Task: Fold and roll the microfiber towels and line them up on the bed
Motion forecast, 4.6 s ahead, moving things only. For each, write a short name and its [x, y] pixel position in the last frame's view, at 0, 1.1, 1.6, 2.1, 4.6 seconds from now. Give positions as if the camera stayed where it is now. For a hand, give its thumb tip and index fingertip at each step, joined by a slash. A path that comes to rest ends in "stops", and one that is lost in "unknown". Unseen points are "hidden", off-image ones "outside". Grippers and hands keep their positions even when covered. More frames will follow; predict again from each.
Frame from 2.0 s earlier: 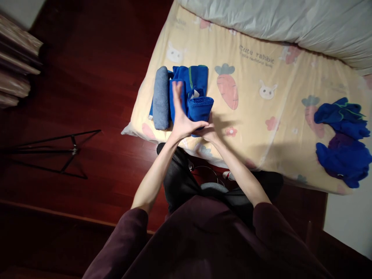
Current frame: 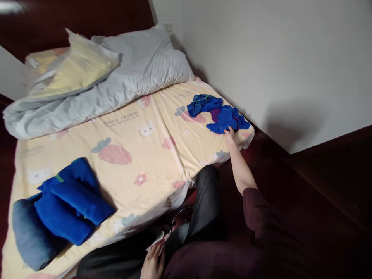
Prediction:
blue microfiber towel: [227, 121] [165, 187] [137, 244] [154, 268] [154, 182]
left hand: [164, 250]/[171, 241] [146, 234]/[150, 224] [152, 253]/[152, 236] [156, 237]/[159, 225] unknown
right hand: [223, 128]/[225, 123] [177, 194]/[172, 193] [153, 239]/[155, 239] [167, 267]/[169, 267] [238, 142]/[236, 141]

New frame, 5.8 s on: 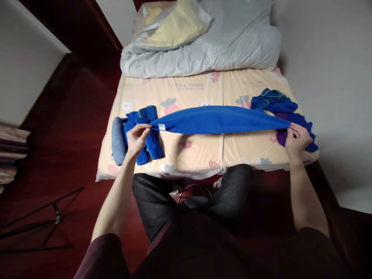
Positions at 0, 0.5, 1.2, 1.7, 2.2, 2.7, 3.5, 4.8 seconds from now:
blue microfiber towel: [218, 120] [214, 135] [217, 139] [225, 132] stops
left hand: [151, 128]/[150, 128] [170, 156]/[173, 156] [166, 162]/[170, 162] [196, 142]/[196, 134] [196, 147]/[195, 138] [196, 146]/[195, 138] [198, 145]/[196, 137] [178, 148]/[171, 141]
right hand: [289, 130]/[286, 126] [260, 152]/[257, 150] [263, 160]/[259, 158] [199, 142]/[197, 133] [199, 145]/[200, 135] [230, 143]/[232, 134] [252, 143]/[256, 135] [252, 143]/[255, 135]

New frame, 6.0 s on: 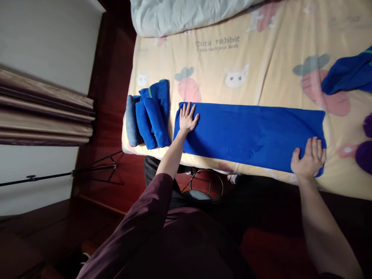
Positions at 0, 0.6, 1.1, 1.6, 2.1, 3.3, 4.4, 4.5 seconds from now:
left hand: [199, 115]/[194, 105] [206, 131]/[205, 121] [205, 133]/[205, 122] [205, 134]/[205, 122] [206, 134]/[205, 122] [191, 145]/[188, 134] [164, 180]/[161, 172] [164, 180]/[161, 172]
right hand: [296, 150]/[309, 139] [296, 150]/[307, 138] [277, 142]/[285, 131] [221, 127]/[221, 115] [294, 121]/[299, 107] [297, 171]/[304, 159] [229, 166]/[230, 164] [230, 165]/[231, 164]

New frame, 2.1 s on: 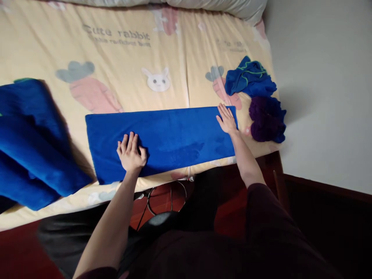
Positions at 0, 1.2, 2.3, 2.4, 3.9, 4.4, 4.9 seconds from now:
blue microfiber towel: [171, 141] [171, 141] [171, 141] [171, 141] [177, 140] [177, 138] [179, 137]
left hand: [144, 148]/[138, 134] [128, 167]/[117, 155] [98, 236]/[88, 227] [98, 236]/[88, 226] [180, 111]/[181, 107] [178, 110]/[180, 105] [179, 104]/[180, 100]
right hand: [218, 117]/[218, 106] [230, 154]/[231, 143] [182, 173]/[183, 170] [183, 171]/[183, 170] [180, 168]/[181, 159] unknown

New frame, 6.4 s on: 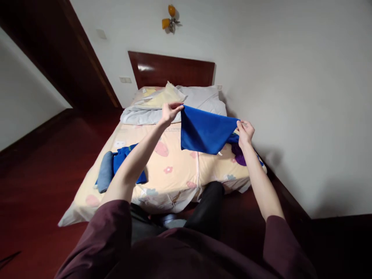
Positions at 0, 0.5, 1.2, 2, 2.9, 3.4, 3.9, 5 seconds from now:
blue microfiber towel: [205, 131] [192, 147] [172, 148] [172, 164] [174, 168] [173, 169] [174, 171] [173, 168]
left hand: [186, 107]/[183, 105] [162, 130]/[160, 127] [150, 132]/[149, 130] [154, 185]/[151, 181] [153, 190]/[152, 187] [158, 174]/[157, 171] [157, 157]/[157, 158] [156, 152]/[156, 151]
right hand: [237, 120]/[239, 122] [226, 138]/[228, 136] [193, 130]/[198, 131] [189, 174]/[192, 175] [193, 181]/[197, 181] [188, 169]/[188, 168] [186, 154]/[186, 153] [185, 149]/[185, 148]

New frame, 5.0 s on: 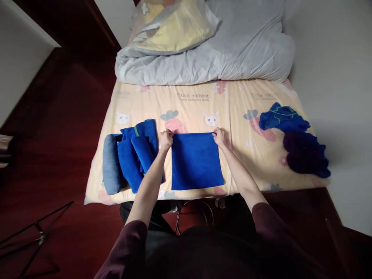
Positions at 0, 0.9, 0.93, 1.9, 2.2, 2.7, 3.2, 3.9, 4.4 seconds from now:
blue microfiber towel: [196, 160] [197, 162] [197, 162] [197, 163] [197, 164] stops
left hand: [173, 135]/[173, 133] [185, 177]/[181, 166] [184, 179]/[179, 168] [176, 188]/[175, 188] [175, 188]/[174, 189] [174, 190]/[172, 192] [177, 193]/[175, 186] [174, 183]/[174, 182] [173, 183]/[174, 182]
right hand: [213, 134]/[212, 131] [208, 170]/[209, 159] [209, 170]/[211, 160] [221, 184]/[222, 177] [220, 182]/[221, 176] [221, 194]/[220, 187] [223, 189]/[220, 186] [221, 181]/[222, 180] [223, 181]/[221, 178]

